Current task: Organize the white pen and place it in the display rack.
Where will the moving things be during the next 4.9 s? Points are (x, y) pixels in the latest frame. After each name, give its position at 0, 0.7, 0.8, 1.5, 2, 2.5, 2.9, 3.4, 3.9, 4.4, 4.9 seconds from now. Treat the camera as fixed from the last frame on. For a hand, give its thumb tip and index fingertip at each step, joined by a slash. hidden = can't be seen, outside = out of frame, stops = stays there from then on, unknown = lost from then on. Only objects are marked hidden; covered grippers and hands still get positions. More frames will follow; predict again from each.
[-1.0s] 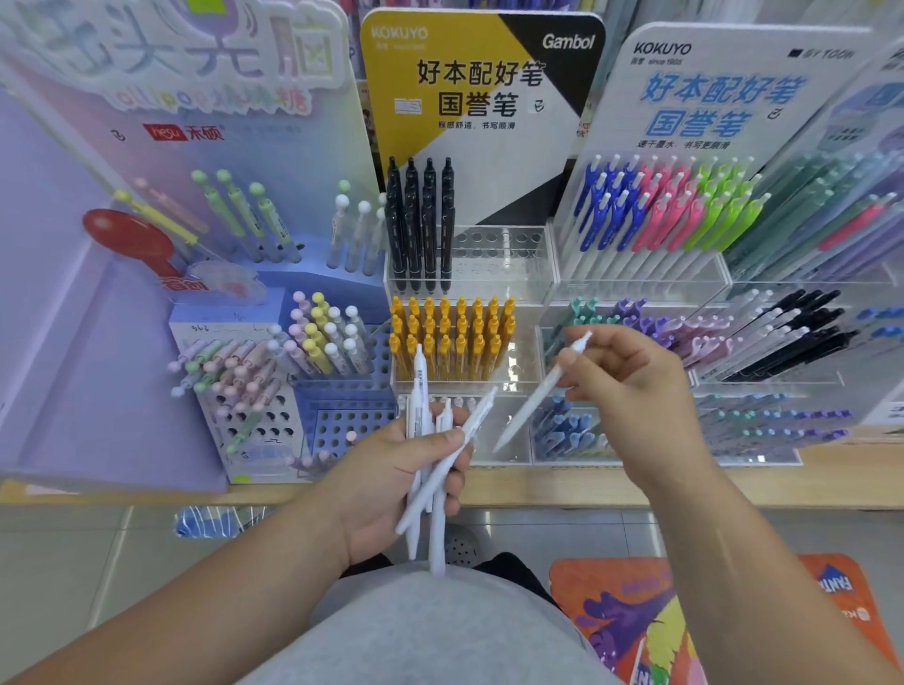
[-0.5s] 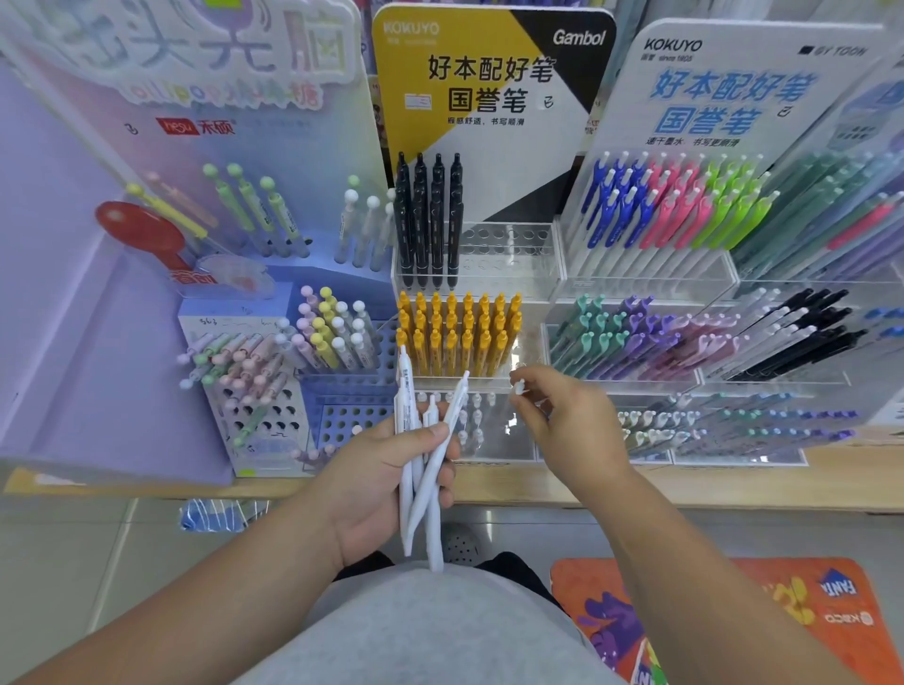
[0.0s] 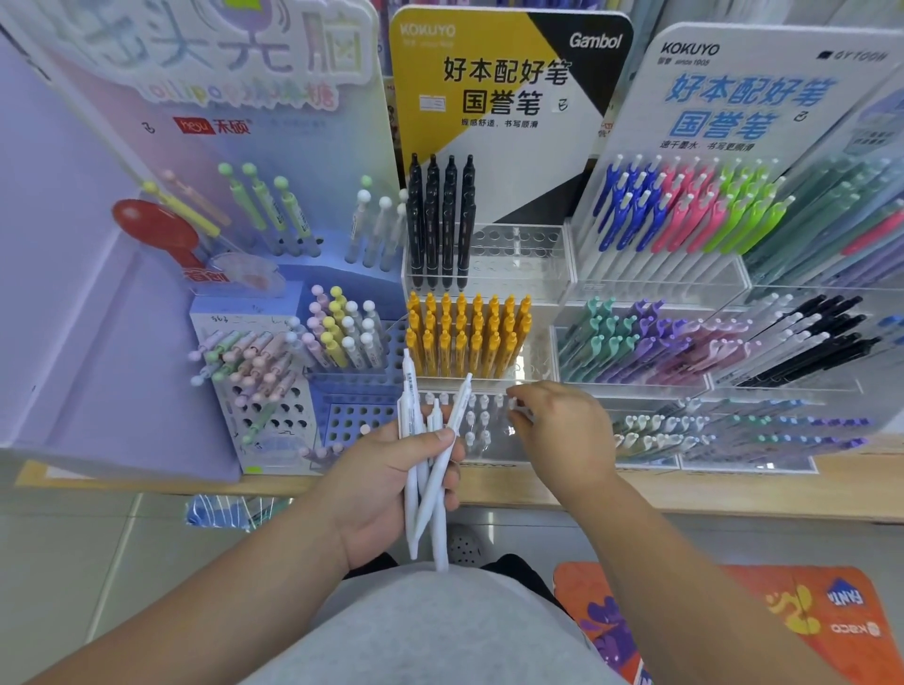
white pen: (442, 458) (470, 457) (491, 439) (511, 418) (497, 428) hidden hidden hidden hidden hidden hidden
white pen: hidden hidden hidden hidden hidden (458, 489) (528, 419) (517, 419) (508, 429) hidden hidden
white pen: hidden hidden hidden hidden hidden hidden (450, 440) (438, 436) (443, 433) (475, 443) (539, 392)
left hand: (460, 436)/(461, 438) (486, 450)/(486, 436) (479, 438)/(492, 431) (456, 451)/(468, 454) (456, 456)/(462, 462) (476, 459)/(479, 454) (464, 437)/(480, 435) (457, 433)/(465, 432) (452, 436)/(473, 429) (480, 454)/(474, 443) (455, 418)/(473, 424)
right hand: (517, 420)/(514, 404) (497, 392)/(503, 388) (528, 380)/(531, 376) (532, 393)/(529, 378) (499, 429)/(497, 419) (470, 423)/(481, 423) (568, 370)/(564, 351) (532, 400)/(528, 379) (517, 430)/(509, 412) (505, 391)/(508, 391) (579, 354)/(577, 336)

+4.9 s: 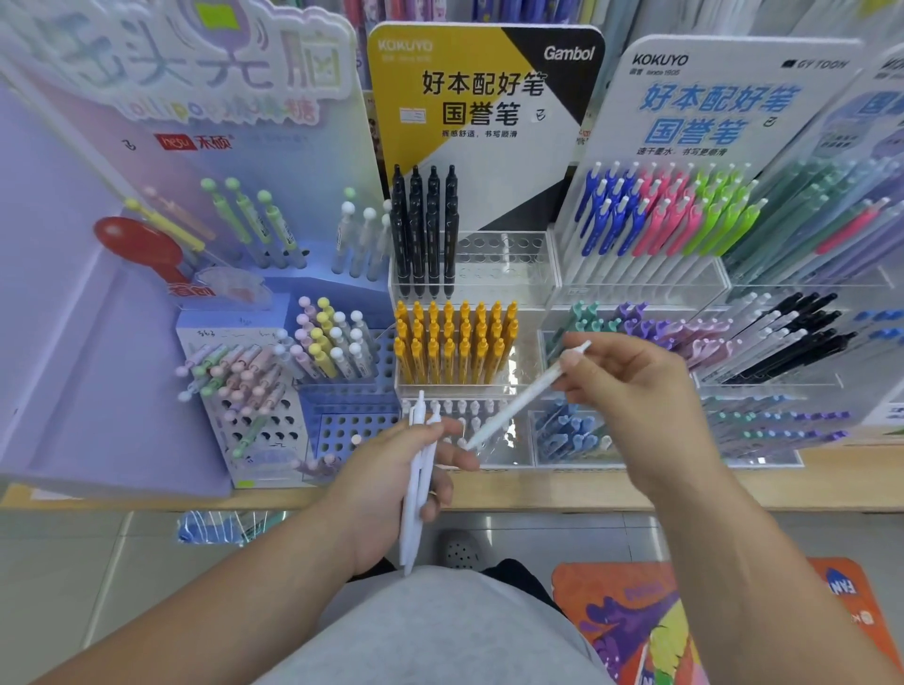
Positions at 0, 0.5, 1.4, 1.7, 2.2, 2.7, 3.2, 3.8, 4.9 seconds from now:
bunch of white pens: (418, 483) (413, 474) (425, 469) (448, 453) hidden hidden hidden hidden hidden
white pen: (527, 397) (506, 428) hidden hidden hidden hidden hidden hidden hidden
white pen: hidden (419, 478) (432, 470) (459, 465) (550, 412) (515, 438) (502, 450) hidden hidden
white pen: hidden (406, 466) (419, 459) (448, 445) (419, 453) (418, 461) (421, 464) (478, 435) (526, 414)
left hand: (445, 425)/(464, 430) (433, 410)/(447, 409) (450, 424)/(466, 420) (488, 429)/(499, 415) (449, 409)/(465, 417) (425, 410)/(447, 419) (429, 413)/(452, 424) (487, 428)/(495, 429) (409, 427)/(414, 391)
right hand: (565, 358)/(562, 340) (506, 429)/(507, 408) (495, 416)/(496, 412) (492, 402)/(496, 395) (589, 379)/(589, 362) (526, 429)/(522, 410) (507, 455)/(505, 436) (506, 420)/(506, 411) (524, 404)/(530, 392)

